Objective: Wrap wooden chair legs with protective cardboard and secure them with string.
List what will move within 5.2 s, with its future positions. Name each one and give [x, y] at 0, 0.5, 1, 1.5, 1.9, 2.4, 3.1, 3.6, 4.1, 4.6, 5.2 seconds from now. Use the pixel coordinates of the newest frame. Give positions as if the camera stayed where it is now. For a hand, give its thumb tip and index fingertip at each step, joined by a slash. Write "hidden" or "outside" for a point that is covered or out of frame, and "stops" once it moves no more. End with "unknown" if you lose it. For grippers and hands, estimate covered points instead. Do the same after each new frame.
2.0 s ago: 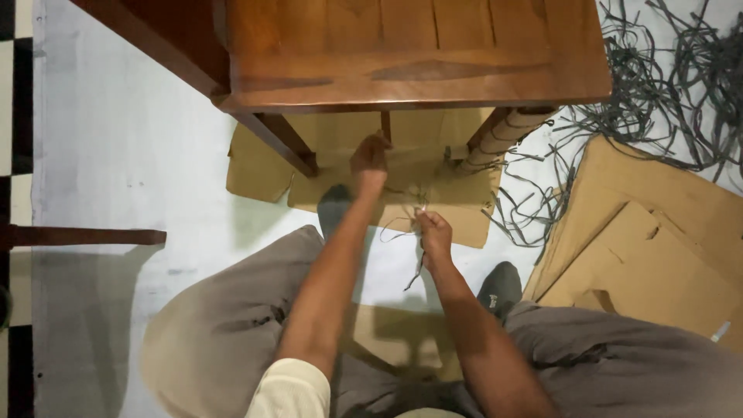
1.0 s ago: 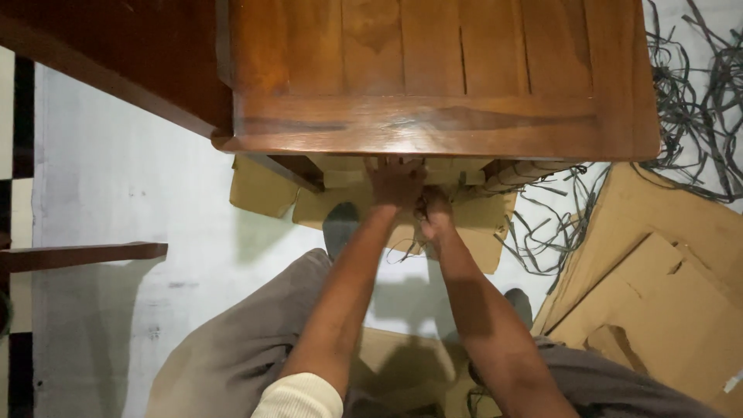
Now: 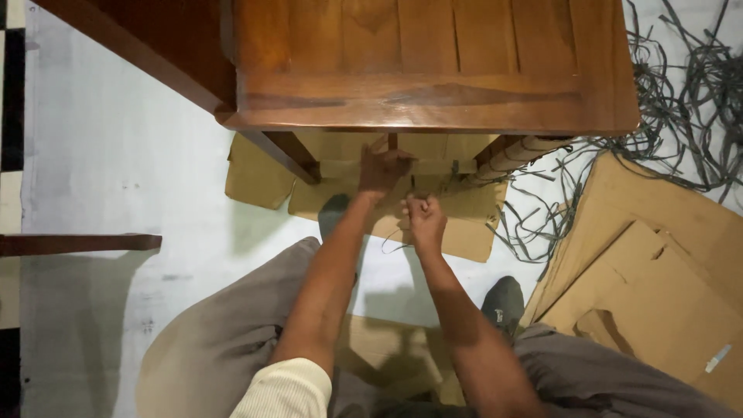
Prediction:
dark plastic string: [412, 183] [414, 181] [413, 175] [417, 171] [412, 170] [412, 169] [412, 169] [408, 168] [407, 169] [410, 170] [414, 167]
left hand: [410, 164]/[411, 158] [416, 168]/[416, 163] [413, 173]/[413, 167] [409, 170]/[408, 166] [410, 167]/[409, 159] [403, 159]/[405, 154] [402, 154]/[398, 153] [394, 144]/[385, 146] [389, 142]/[384, 144] [403, 154]/[395, 158] [409, 170]/[414, 164]
right hand: [412, 198]/[412, 202] [410, 197]/[413, 200] [417, 184]/[416, 173] [427, 169]/[435, 168] [416, 178]/[418, 169] [417, 179]/[418, 173] [424, 184]/[424, 190] [417, 188]/[414, 187] [415, 196]/[415, 194] [419, 179]/[415, 171] [415, 173]/[416, 171]

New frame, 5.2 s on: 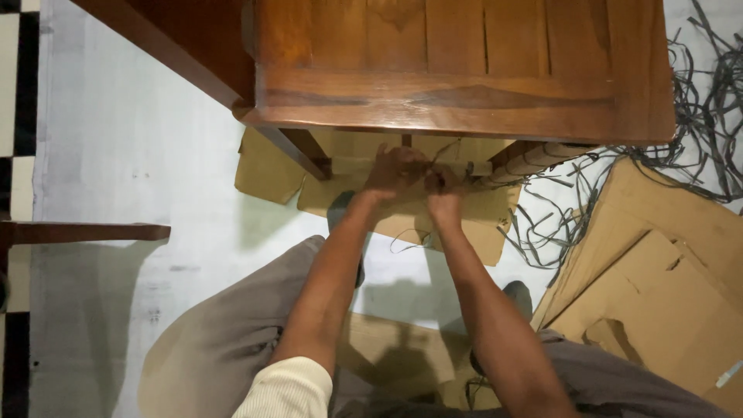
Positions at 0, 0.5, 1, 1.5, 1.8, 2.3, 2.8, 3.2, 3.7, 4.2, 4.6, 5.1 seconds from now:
left hand: [423, 170]/[428, 164] [425, 173]/[423, 169] [423, 174]/[422, 166] [422, 174]/[422, 168] [421, 172]/[423, 166] [418, 172]/[422, 162] [424, 170]/[424, 168] [423, 162]/[422, 162] [421, 161]/[420, 157] [422, 165]/[420, 158] [413, 159]/[420, 148] [444, 190]/[431, 181]
right hand: [429, 173]/[430, 171] [433, 174]/[436, 171] [433, 171]/[435, 166] [429, 175]/[431, 169] [430, 175]/[432, 170] [430, 179]/[427, 174] [429, 178]/[427, 171] [429, 186]/[429, 183] [425, 199]/[424, 205] [430, 204]/[428, 204] [492, 232]/[495, 230] [517, 256]/[519, 248]

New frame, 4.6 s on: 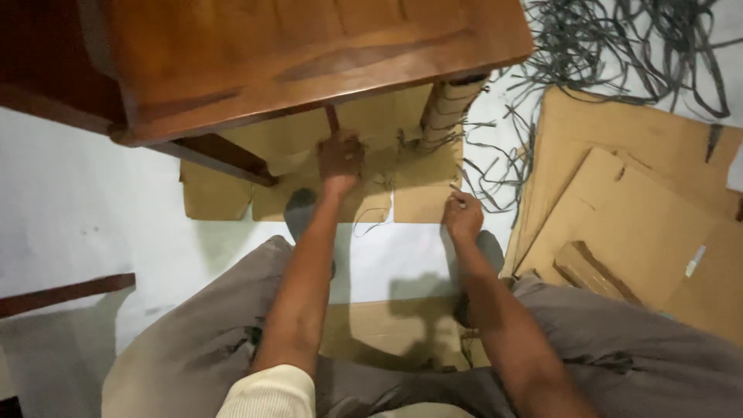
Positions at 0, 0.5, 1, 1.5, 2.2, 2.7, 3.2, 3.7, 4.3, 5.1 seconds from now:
dark plastic string: hidden [487, 199] [433, 198] [396, 197] [348, 204] [337, 194] [331, 183] [322, 154] [317, 147] [333, 166]
left hand: [352, 150]/[355, 138] [387, 171]/[372, 166] [431, 187]/[429, 187] [369, 160]/[367, 162] [323, 160]/[324, 154] [324, 157]/[316, 158] [319, 151]/[318, 149] [316, 153]/[317, 152] [318, 154]/[319, 150] [326, 154]/[320, 144]
right hand: [450, 198]/[453, 195] [478, 214]/[478, 206] [442, 196]/[436, 203] [406, 202]/[408, 205] [351, 206]/[350, 210] [336, 176]/[338, 181] [331, 178]/[327, 180] [328, 136]/[333, 146] [315, 128]/[313, 135] [338, 173]/[327, 173]

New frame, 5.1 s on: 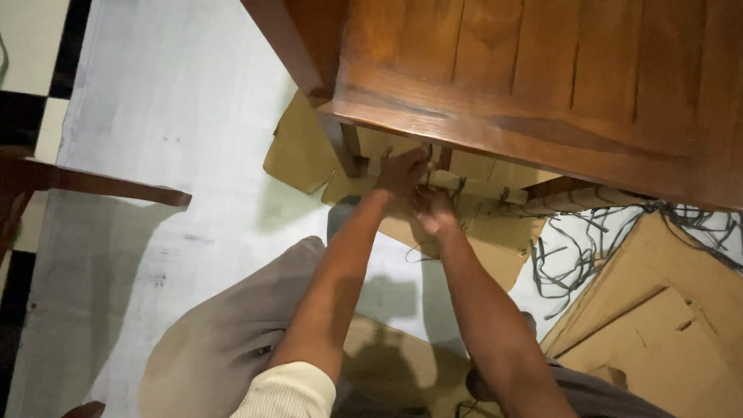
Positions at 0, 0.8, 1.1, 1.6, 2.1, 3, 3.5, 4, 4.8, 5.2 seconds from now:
left hand: [429, 166]/[425, 154] [433, 165]/[430, 163] [431, 172]/[431, 168] [430, 182]/[430, 173] [430, 178]/[432, 165] [432, 179]/[431, 172] [423, 162]/[420, 161] [420, 153]/[417, 155] [425, 172]/[423, 171] [426, 176]/[430, 171]
right hand: [424, 186]/[414, 181] [427, 207]/[425, 210] [430, 205]/[428, 198] [437, 188]/[437, 174] [445, 182]/[449, 180] [446, 178]/[442, 184] [438, 195]/[443, 195] [437, 205]/[435, 197] [428, 186]/[429, 181] [432, 181]/[437, 176]

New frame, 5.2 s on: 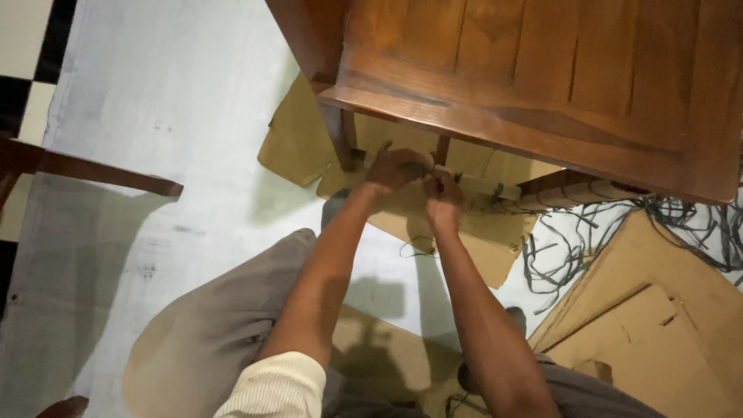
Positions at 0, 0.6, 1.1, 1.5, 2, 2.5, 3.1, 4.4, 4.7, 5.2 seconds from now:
left hand: [422, 172]/[426, 167] [423, 176]/[423, 168] [422, 175]/[422, 167] [423, 174]/[423, 167] [417, 173]/[418, 164] [418, 178]/[420, 170] [422, 176]/[423, 170] [422, 167]/[422, 163] [426, 171]/[424, 161] [435, 176]/[433, 147]
right hand: [429, 177]/[434, 172] [432, 175]/[434, 167] [427, 176]/[431, 172] [427, 178]/[431, 173] [428, 179]/[425, 175] [426, 181]/[425, 174] [427, 185]/[427, 177] [421, 207]/[422, 215] [423, 217]/[422, 219] [495, 243]/[496, 242]

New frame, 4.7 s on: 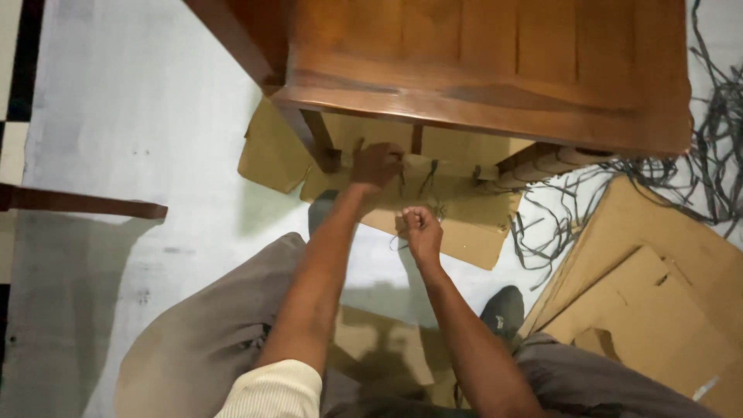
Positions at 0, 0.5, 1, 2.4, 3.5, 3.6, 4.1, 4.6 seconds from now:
dark plastic string: hidden hidden [520, 218] [395, 216] [366, 184] [367, 183] [364, 183] [360, 163]
left hand: [404, 165]/[401, 156] [412, 169]/[405, 141] [441, 233]/[428, 206] [373, 169]/[377, 152] [365, 143]/[358, 139] [360, 154]/[357, 147] [366, 137]/[363, 144] [355, 138]/[355, 135]
right hand: [407, 210]/[406, 213] [482, 228]/[483, 226] [513, 235]/[516, 226] [405, 222]/[402, 226] [374, 163]/[372, 163] [371, 165]/[370, 166] [369, 164]/[362, 163] [363, 176]/[362, 165]

